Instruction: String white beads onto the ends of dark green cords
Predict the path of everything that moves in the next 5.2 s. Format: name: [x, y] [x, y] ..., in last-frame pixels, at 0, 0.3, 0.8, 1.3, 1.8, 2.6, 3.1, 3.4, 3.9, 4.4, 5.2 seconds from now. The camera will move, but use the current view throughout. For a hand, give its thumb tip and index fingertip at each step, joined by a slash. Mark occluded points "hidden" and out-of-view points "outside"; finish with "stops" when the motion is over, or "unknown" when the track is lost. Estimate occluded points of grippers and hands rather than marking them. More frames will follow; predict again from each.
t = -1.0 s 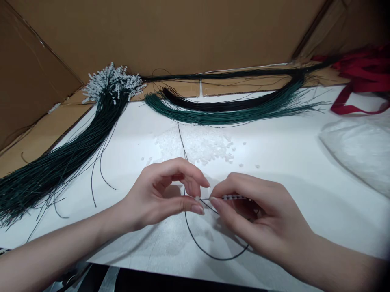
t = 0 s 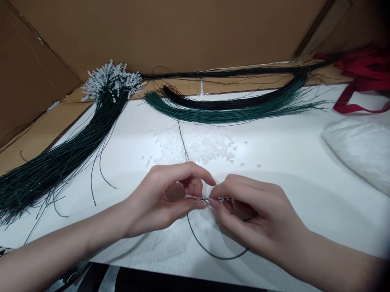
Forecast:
left hand: [208, 204]/[213, 186] [207, 203]/[212, 187] [206, 201]/[210, 187] [205, 200]/[206, 192] [207, 199]/[212, 188] [200, 196]/[213, 188] [201, 197]/[216, 186] [198, 198]/[215, 186] [198, 195]/[210, 185] [200, 195]/[213, 184] [200, 195]/[213, 184]
right hand: [221, 201]/[215, 211] [221, 202]/[215, 212] [219, 198]/[213, 209] [219, 198]/[213, 210] [217, 200]/[210, 210] [218, 199]/[213, 209] [216, 202]/[217, 208] [217, 197]/[217, 207] [220, 194]/[222, 204] [221, 196]/[220, 207] [221, 195]/[219, 206]

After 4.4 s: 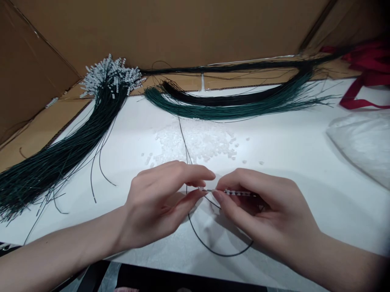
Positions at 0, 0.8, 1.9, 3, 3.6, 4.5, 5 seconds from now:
left hand: [201, 193]/[215, 181] [201, 193]/[215, 182] [203, 195]/[217, 180] [201, 196]/[216, 178] [205, 197]/[219, 180] [202, 204]/[220, 172] [199, 205]/[221, 172]
right hand: [222, 194]/[222, 204] [222, 193]/[220, 204] [222, 196]/[218, 207] [222, 195]/[216, 206] [221, 195]/[221, 207] [217, 203]/[213, 206] [222, 204]/[212, 208]

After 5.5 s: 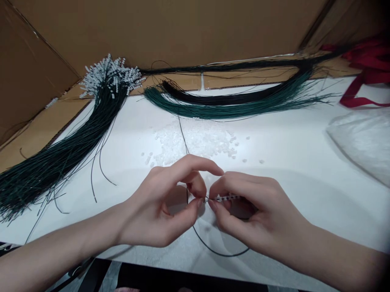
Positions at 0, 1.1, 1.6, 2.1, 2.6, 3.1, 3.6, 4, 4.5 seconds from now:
small white bead: hidden [184, 165] [202, 191] [206, 191] [207, 192] [207, 191] [208, 192] stops
left hand: [198, 204]/[221, 175] [180, 159]/[181, 165] [203, 184]/[204, 193] [209, 193]/[212, 187] [210, 195]/[212, 185] [209, 195]/[212, 185] [209, 197]/[212, 187] [207, 200]/[214, 190] [208, 200]/[217, 191]
right hand: [220, 202]/[216, 210] [220, 198]/[215, 205] [219, 193]/[211, 198] [217, 192]/[212, 199] [220, 193]/[214, 199] [222, 193]/[216, 200] [221, 195]/[214, 201] stops

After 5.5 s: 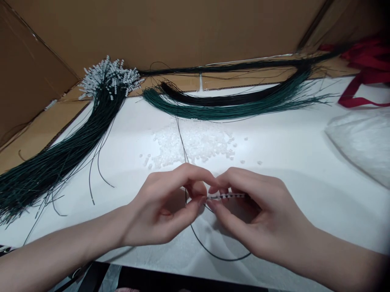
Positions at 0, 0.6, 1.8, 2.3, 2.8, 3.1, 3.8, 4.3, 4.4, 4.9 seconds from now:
small white bead: hidden hidden [176, 164] [201, 195] [205, 194] [202, 190] [202, 197] [204, 196] stops
left hand: [199, 203]/[214, 186] [197, 205]/[214, 190] [175, 160]/[172, 163] [199, 194]/[205, 194] [204, 193]/[207, 194] [201, 189]/[210, 188] [205, 197]/[205, 195] [203, 198]/[204, 192] [203, 199]/[204, 187] [202, 200]/[203, 182]

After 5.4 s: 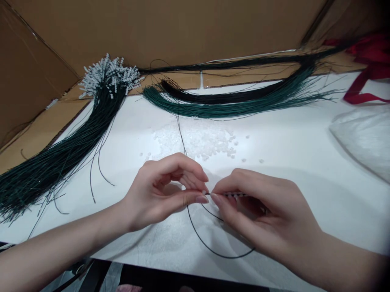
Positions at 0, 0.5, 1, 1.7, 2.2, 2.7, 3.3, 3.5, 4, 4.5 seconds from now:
left hand: [202, 202]/[206, 182] [205, 203]/[208, 185] [206, 204]/[209, 182] [207, 199]/[211, 182] [209, 198]/[211, 172] [205, 196]/[213, 172] [176, 160]/[180, 153] [168, 161]/[163, 154] [167, 169]/[162, 164] [167, 162]/[163, 162]
right hand: [217, 196]/[215, 205] [218, 197]/[215, 205] [217, 198]/[214, 207] [219, 199]/[215, 201] [217, 201]/[213, 197] [214, 198]/[211, 200] [217, 204]/[215, 204] [216, 205]/[211, 198] [214, 203]/[209, 198] [212, 198]/[208, 203]

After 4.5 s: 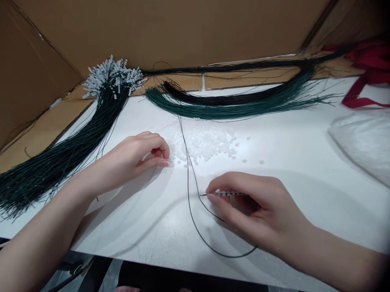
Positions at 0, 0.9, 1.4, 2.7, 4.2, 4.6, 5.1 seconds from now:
small white bead: [170, 164] [199, 186] [201, 192] [203, 195] stops
left hand: [170, 161]/[166, 161] [196, 187]/[206, 185] [202, 190]/[202, 192] [207, 197]/[204, 198] [206, 202]/[207, 198] stops

